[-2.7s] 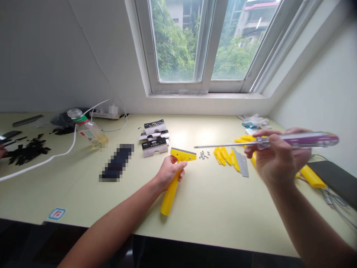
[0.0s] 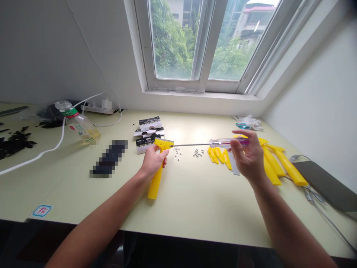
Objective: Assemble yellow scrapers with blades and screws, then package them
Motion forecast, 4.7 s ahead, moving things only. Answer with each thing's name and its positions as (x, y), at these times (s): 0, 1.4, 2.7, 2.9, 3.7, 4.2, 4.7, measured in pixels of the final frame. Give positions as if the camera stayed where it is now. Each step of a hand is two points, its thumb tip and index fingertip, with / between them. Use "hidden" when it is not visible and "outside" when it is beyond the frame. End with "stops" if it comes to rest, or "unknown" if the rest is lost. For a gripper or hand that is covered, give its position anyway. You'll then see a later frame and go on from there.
yellow scraper handle: (157, 171) (159, 169) (157, 170) (157, 170) (159, 170) (163, 174) (169, 180)
purple-handled screwdriver: (213, 143) (219, 143) (213, 143) (213, 144) (218, 145) (219, 178) (204, 183)
metal scraper blade: (167, 140) (171, 138) (167, 139) (167, 139) (170, 138) (179, 141) (186, 150)
left hand: (171, 149)/(167, 148) (173, 148)/(171, 146) (170, 149)/(169, 147) (170, 148)/(169, 147) (173, 149)/(171, 147) (177, 154)/(176, 151) (185, 163)/(185, 159)
right hand: (230, 142)/(233, 130) (234, 140)/(238, 132) (229, 144)/(233, 134) (229, 144)/(233, 135) (236, 149)/(244, 141) (215, 145)/(214, 146) (202, 155)/(199, 156)

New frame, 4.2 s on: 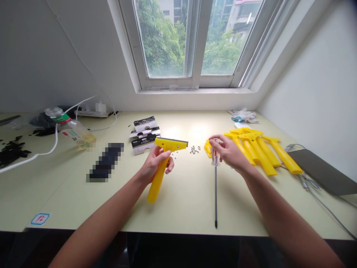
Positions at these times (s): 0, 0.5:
yellow scraper handle: (159, 173) (165, 179)
purple-handled screwdriver: (215, 173) (200, 179)
metal scraper blade: (173, 139) (181, 148)
left hand: (172, 152)/(171, 149) (180, 160)/(181, 156)
right hand: (210, 140)/(210, 142) (197, 151)/(195, 153)

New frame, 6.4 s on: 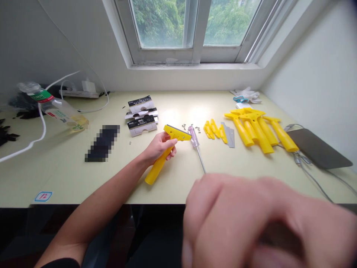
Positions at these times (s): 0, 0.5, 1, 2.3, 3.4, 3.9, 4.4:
purple-handled screwdriver: (199, 152) (200, 155) (210, 146) (224, 117) (225, 116) (225, 118) (223, 121)
metal scraper blade: (179, 130) (177, 130) (171, 125) (171, 127) stops
left hand: (180, 141)/(179, 139) (178, 141)/(178, 137) (174, 136)/(172, 132) (174, 136)/(173, 134) stops

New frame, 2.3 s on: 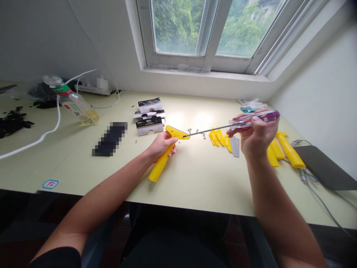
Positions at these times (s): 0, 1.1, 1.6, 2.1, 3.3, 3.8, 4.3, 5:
purple-handled screwdriver: (232, 125) (233, 125) (233, 127) (232, 129) (220, 129) stops
metal scraper blade: (178, 130) (178, 130) (178, 131) (178, 131) (172, 127) (173, 126) (171, 124) (174, 127)
left hand: (180, 139)/(179, 137) (179, 140)/(178, 137) (180, 141)/(178, 138) (179, 140)/(178, 138) (177, 136)/(174, 133) stops
right hand: (250, 119)/(261, 113) (252, 119)/(262, 114) (250, 121)/(261, 115) (245, 125)/(260, 118) (240, 124)/(242, 118) (249, 116)/(248, 112) unknown

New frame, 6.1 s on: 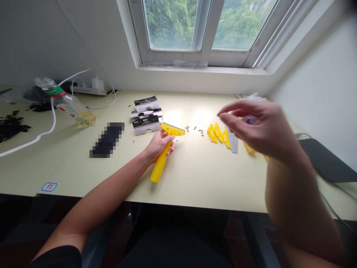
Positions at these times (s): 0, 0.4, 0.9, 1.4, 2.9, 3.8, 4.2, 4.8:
purple-handled screwdriver: (249, 123) (227, 151) (227, 151) (227, 151) hidden hidden hidden hidden
metal scraper blade: (173, 127) (176, 129) (178, 132) (178, 130) (186, 133) (186, 131) (191, 130) (204, 130)
yellow clamp plate: hidden hidden hidden hidden hidden hidden (193, 138) (204, 142)
left hand: (178, 137)/(174, 132) (180, 138)/(176, 134) (182, 142)/(180, 138) (181, 140)/(179, 136) (183, 146)/(188, 141) (182, 148)/(189, 144) (182, 149)/(189, 144) (183, 148)/(187, 138)
right hand: (223, 115)/(222, 118) (184, 139)/(186, 134) (187, 141)/(189, 144) (198, 150)/(201, 156) (201, 134)/(199, 139) (200, 139)/(198, 142) (203, 137)/(200, 139) (213, 137)/(212, 139)

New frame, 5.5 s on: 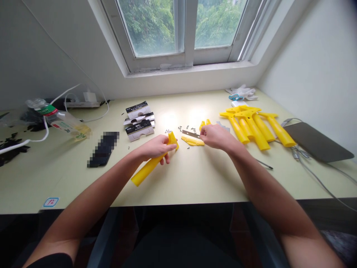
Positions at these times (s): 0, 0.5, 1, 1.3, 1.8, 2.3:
yellow scraper handle: (152, 164) (153, 157) (162, 161) (164, 167) (161, 170) (161, 172)
metal scraper blade: (192, 135) (196, 119) (181, 121) (172, 136) (173, 138) (172, 139)
left hand: (180, 147)/(176, 150) (163, 130)/(173, 132) (176, 138)/(172, 132) (176, 138)/(173, 137) (174, 137)/(172, 140) (176, 139)/(174, 142)
right hand: (206, 139)/(202, 141) (205, 123)/(203, 125) (194, 127)/(191, 128) (185, 139)/(183, 140) (182, 143)/(187, 143) (182, 145)/(187, 148)

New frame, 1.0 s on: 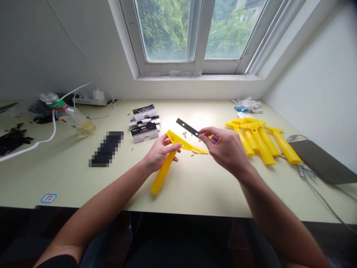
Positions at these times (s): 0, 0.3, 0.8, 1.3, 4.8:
yellow scraper handle: (166, 166) (168, 173) (165, 176) (164, 178) (163, 172)
metal scraper blade: (189, 128) (179, 142) (179, 144) (179, 145) (175, 144)
left hand: (183, 145)/(178, 138) (183, 144)/(179, 143) (181, 143)/(178, 146) (183, 146)/(180, 148) (177, 143)/(174, 146)
right hand: (202, 135)/(198, 135) (191, 146)/(189, 146) (188, 150)/(192, 150) (187, 152)/(193, 155) (201, 154)/(191, 151)

